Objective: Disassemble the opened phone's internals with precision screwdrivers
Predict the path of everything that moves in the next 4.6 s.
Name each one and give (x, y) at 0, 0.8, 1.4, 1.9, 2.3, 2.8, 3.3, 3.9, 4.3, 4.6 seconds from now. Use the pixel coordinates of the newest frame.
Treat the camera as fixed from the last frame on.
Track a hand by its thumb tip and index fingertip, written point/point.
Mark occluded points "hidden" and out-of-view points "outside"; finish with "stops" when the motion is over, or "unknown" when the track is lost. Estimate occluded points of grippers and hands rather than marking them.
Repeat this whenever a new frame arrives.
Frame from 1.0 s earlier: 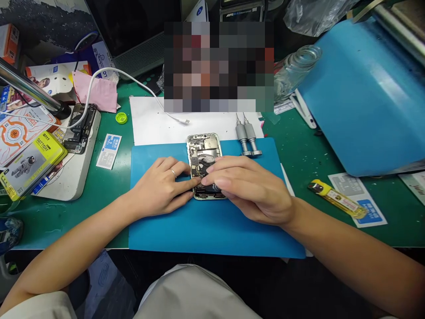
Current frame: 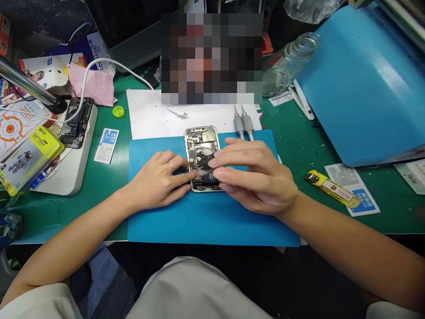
dark grey precision screwdriver: (212, 177) (209, 177) (208, 176) (208, 177) (207, 177) (207, 178) (237, 158) (250, 125) (229, 127) (227, 133)
left hand: (190, 186)/(197, 176) (190, 185)/(194, 177) (190, 185)/(195, 177) (190, 185)/(195, 177) (185, 177)/(199, 167) (152, 161)/(164, 147) (185, 190)/(181, 185) (185, 186)/(180, 190) (184, 182)/(178, 186) (181, 178)/(177, 182)
right hand: (221, 181)/(209, 180) (216, 185)/(205, 178) (216, 183)/(204, 178) (215, 181)/(204, 182) (215, 181)/(202, 181) (213, 180)/(203, 175) (233, 164)/(272, 141) (244, 129)/(239, 122) (234, 140)/(225, 139) (233, 144)/(231, 152)

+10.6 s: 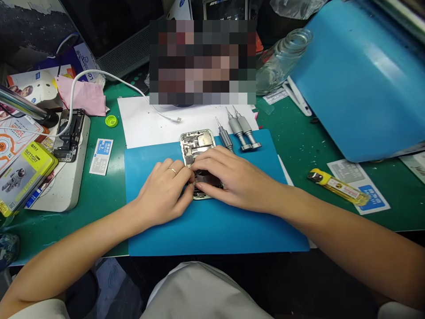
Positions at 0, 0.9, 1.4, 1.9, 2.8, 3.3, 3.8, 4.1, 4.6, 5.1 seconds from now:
silver-grey precision screwdriver: (245, 128) (245, 128) (245, 128) (245, 128) (245, 128) (245, 128) (245, 128) (243, 123) (242, 121) (251, 111)
left hand: (193, 183)/(190, 185) (192, 183)/(190, 184) (192, 183)/(189, 184) (192, 182)/(190, 185) (193, 183)/(189, 186) (184, 216)/(173, 223) (184, 216)/(173, 225) (184, 217)/(174, 226) (184, 217)/(173, 226) (186, 208)/(175, 220)
right hand: (197, 182)/(192, 176) (199, 184)/(193, 176) (198, 182)/(191, 176) (200, 181)/(191, 177) (239, 143)/(225, 142) (251, 128)/(234, 126) (250, 131)/(235, 136) (248, 134)/(238, 141) (239, 147)/(238, 147) (259, 132)/(265, 131)

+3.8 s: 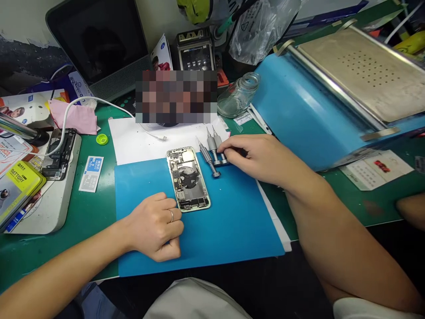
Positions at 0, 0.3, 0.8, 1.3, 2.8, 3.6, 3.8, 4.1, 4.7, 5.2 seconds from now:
silver-grey precision screwdriver: (220, 143) (219, 144) (218, 142) (221, 138) (183, 194) (171, 194) (169, 194) (170, 192) (185, 201) (180, 203)
left hand: (173, 230)/(163, 240) (174, 232)/(164, 241) (174, 231)/(164, 241) (176, 222)/(165, 235) (192, 237)/(190, 225) (199, 251)/(181, 242) (199, 251)/(181, 242) (200, 251)/(180, 243) (178, 196)/(178, 188) (180, 198)/(177, 192)
right hand: (226, 150)/(215, 153) (225, 152)/(218, 158) (218, 164)/(219, 163) (231, 153)/(235, 152) (189, 195)/(184, 197) (179, 194)/(166, 191) (176, 194)/(167, 190) (177, 193)/(170, 190) (194, 199)/(185, 192) (183, 202)/(189, 181)

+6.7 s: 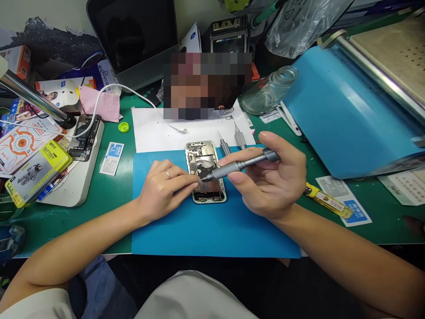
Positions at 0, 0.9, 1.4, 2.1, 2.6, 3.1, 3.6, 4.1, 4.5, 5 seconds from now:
silver-grey precision screwdriver: (236, 167) (236, 167) (239, 167) (236, 168) (237, 169) (238, 170) (238, 170) (238, 170) (240, 170) (247, 168)
left hand: (198, 184)/(198, 181) (198, 182)/(198, 182) (197, 181)/(198, 182) (197, 181)/(198, 182) (197, 182)/(198, 182) (198, 183)/(199, 183) (198, 183)/(199, 183) (197, 182)/(199, 182) (195, 182)/(197, 178) (198, 187)/(197, 166)
right hand: (227, 174)/(263, 136) (227, 174)/(266, 136) (227, 176)/(270, 139) (223, 178)/(263, 141) (222, 178)/(263, 143) (222, 182)/(264, 144) (220, 182)/(263, 143) (219, 183)/(261, 144) (223, 181)/(265, 144) (232, 177)/(271, 148)

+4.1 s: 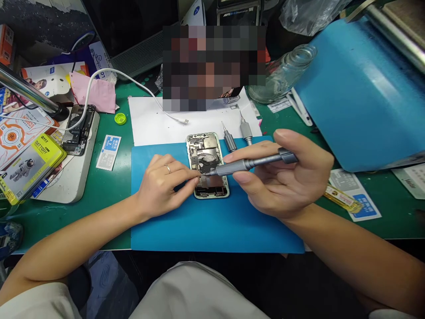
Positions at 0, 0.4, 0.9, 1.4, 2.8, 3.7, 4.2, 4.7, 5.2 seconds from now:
silver-grey precision screwdriver: (245, 165) (247, 164) (256, 161) (230, 175) (218, 183) (216, 184) (217, 183) (214, 185) (212, 185)
left hand: (198, 177)/(200, 177) (196, 177)/(198, 172) (198, 182)/(198, 159) (198, 183)/(198, 161) (198, 183)/(200, 164) stops
right hand: (222, 178)/(276, 134) (227, 176)/(282, 134) (237, 171)/(288, 139) (220, 181)/(235, 161) (215, 186)/(221, 175) (224, 186)/(214, 178) (226, 185)/(214, 179) (220, 188)/(211, 181) (219, 189)/(209, 181)

